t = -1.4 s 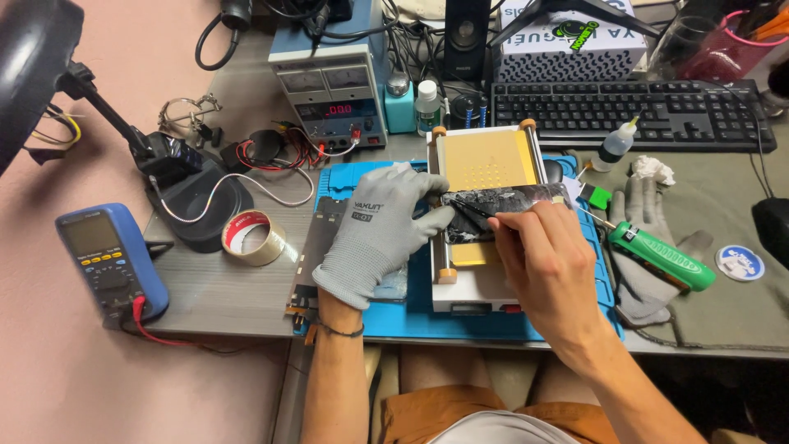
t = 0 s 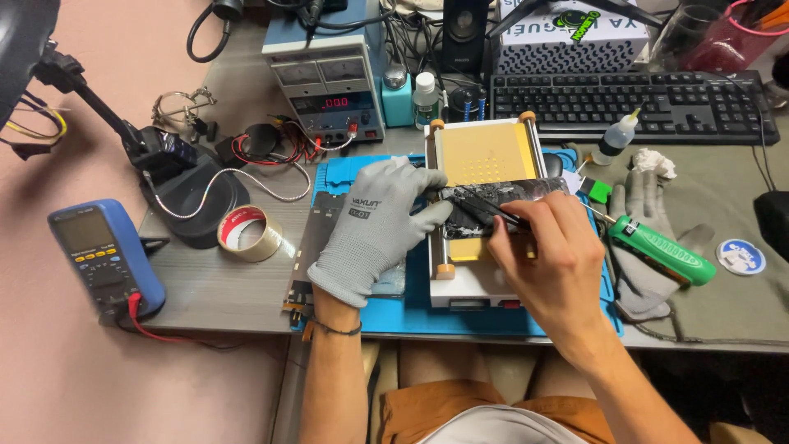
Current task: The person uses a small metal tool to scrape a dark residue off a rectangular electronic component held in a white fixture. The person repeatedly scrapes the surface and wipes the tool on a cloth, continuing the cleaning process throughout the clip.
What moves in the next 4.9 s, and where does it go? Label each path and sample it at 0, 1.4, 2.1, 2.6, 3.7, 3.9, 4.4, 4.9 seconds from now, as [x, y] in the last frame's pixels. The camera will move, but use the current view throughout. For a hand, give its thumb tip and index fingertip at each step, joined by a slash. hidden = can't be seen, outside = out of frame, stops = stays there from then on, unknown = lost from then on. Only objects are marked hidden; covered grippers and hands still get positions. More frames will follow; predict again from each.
left hand: [451, 212]/[441, 185] [453, 207]/[443, 186] [446, 193]/[449, 173] [439, 189]/[445, 188] [385, 200]/[395, 191] [435, 190]/[425, 177] [449, 217]/[442, 178] [451, 219]/[441, 181]
right hand: [505, 214]/[510, 210] [495, 225]/[492, 221] [505, 217]/[503, 214] [503, 213]/[503, 211] [501, 216]/[503, 209] [504, 217]/[506, 211] [502, 218]/[501, 216] [496, 218]/[494, 212]

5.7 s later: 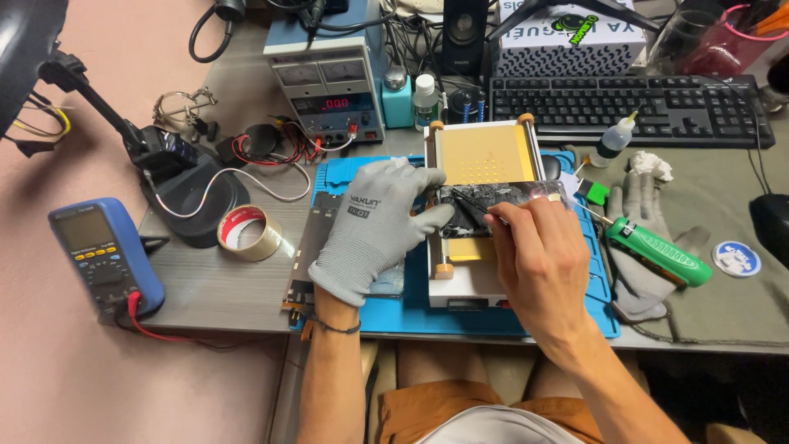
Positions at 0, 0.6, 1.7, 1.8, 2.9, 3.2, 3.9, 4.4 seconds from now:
black metal tweezers: [488, 213] [494, 208] [493, 210] [495, 209] [497, 209] [496, 210] [503, 207] [504, 204]
left hand: [451, 216]/[441, 181] [446, 219]/[440, 179] [449, 212]/[444, 182] [448, 205]/[443, 184] [377, 201]/[385, 200] [372, 203]/[389, 198] [371, 209]/[384, 208] [372, 199]/[379, 203]
right hand: [495, 213]/[497, 210] [500, 208]/[502, 207] [500, 210]/[500, 210] [503, 208]/[504, 210] [504, 209]/[500, 207] [501, 209]/[499, 205] [503, 209]/[503, 202] [509, 206]/[507, 193]

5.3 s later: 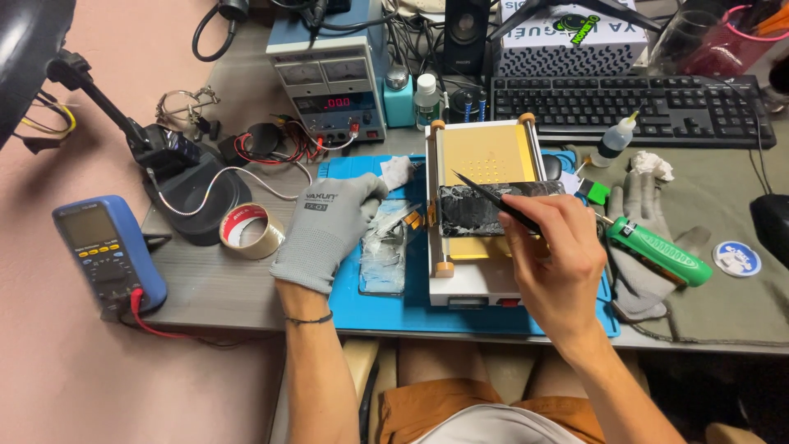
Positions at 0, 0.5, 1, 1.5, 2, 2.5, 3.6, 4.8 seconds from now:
black metal tweezers: [502, 203] [506, 202] [519, 207] [528, 208] [505, 214] [492, 214] [504, 210] [501, 216]
left hand: [373, 202]/[383, 199] [368, 195]/[383, 187] [389, 182]/[407, 184] [452, 195]/[442, 178] [459, 208]/[443, 185] [458, 208]/[442, 187] [439, 201]/[439, 183] [391, 208]/[392, 192]
right hand: [507, 210]/[505, 196] [510, 208]/[509, 195] [523, 211]/[521, 193] [526, 213]/[533, 193] [508, 216]/[509, 209] [505, 216]/[498, 214] [512, 212]/[507, 207] [504, 218]/[502, 212]

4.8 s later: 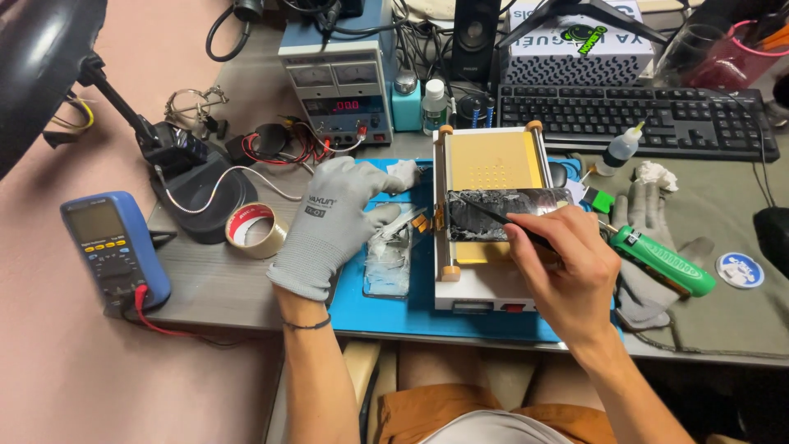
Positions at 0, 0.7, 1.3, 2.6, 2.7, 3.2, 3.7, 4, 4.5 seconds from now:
black metal tweezers: [509, 222] [503, 220] [496, 213] [498, 208] [497, 208] [492, 215] [482, 216] [484, 213] [496, 203]
left hand: [399, 211]/[401, 195] [454, 213]/[445, 193] [455, 214]/[444, 194] [454, 218]/[443, 196] stops
right hand: [513, 224]/[510, 217] [508, 224]/[507, 217] [504, 214]/[499, 211] [508, 212]/[503, 210] [509, 210]/[502, 207] [503, 219]/[492, 213] [492, 226]/[484, 217] [493, 220]/[487, 214] [507, 210]/[499, 205]

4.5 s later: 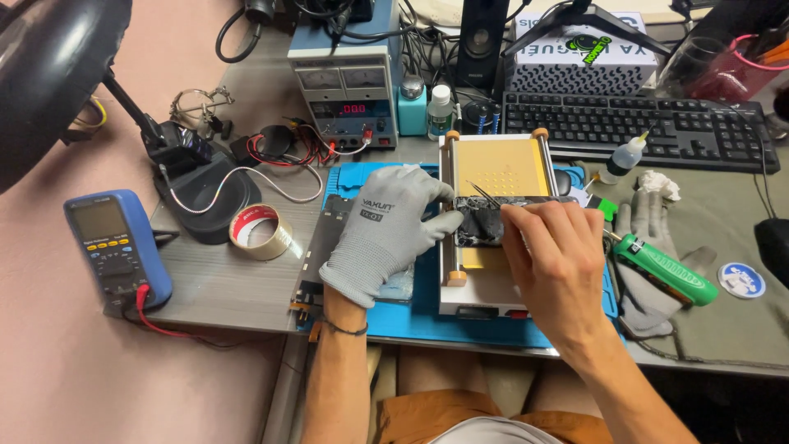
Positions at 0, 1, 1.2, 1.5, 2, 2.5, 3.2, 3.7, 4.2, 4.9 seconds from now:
black metal tweezers: [502, 210] [530, 219] [526, 221] [546, 220] [557, 218] [583, 215] [547, 219] [552, 206] [547, 199] [543, 201]
left hand: [460, 228]/[449, 201] [451, 178]/[484, 181] [464, 187]/[474, 196] [414, 193]/[417, 195] [381, 207]/[402, 203] [378, 206]/[398, 201] [435, 194]/[434, 186] [473, 218]/[456, 192] [471, 217]/[460, 196] [457, 190]/[461, 182]
right hand: [513, 216]/[505, 211] [539, 220]/[536, 217] [536, 224]/[531, 220] [546, 228]/[550, 212] [561, 227]/[560, 207] [585, 229]/[581, 191] [555, 228]/[548, 206] [549, 220]/[550, 205] [542, 206]/[542, 201] [539, 205]/[538, 204]

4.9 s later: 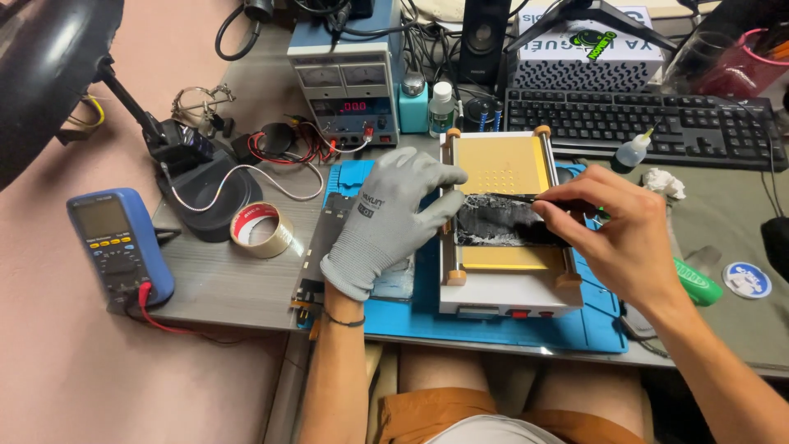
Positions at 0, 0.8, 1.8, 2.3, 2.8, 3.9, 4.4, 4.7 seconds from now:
black metal tweezers: [542, 201] [532, 213] [541, 212] [544, 210] [551, 204] [536, 208] [527, 214] [527, 213]
left hand: [456, 190]/[460, 182] [437, 203]/[440, 182] [401, 205]/[390, 181] [399, 199]/[394, 200] [470, 191]/[481, 171] [391, 188]/[392, 192] [385, 178]/[399, 168] [415, 172]/[399, 182]
right hand: [539, 206]/[538, 204] [532, 220]/[534, 211] [541, 217]/[546, 210] [544, 213]/[546, 209] [545, 208]/[553, 207] [530, 214]/[535, 208] [523, 220]/[526, 214] [521, 220]/[529, 213]

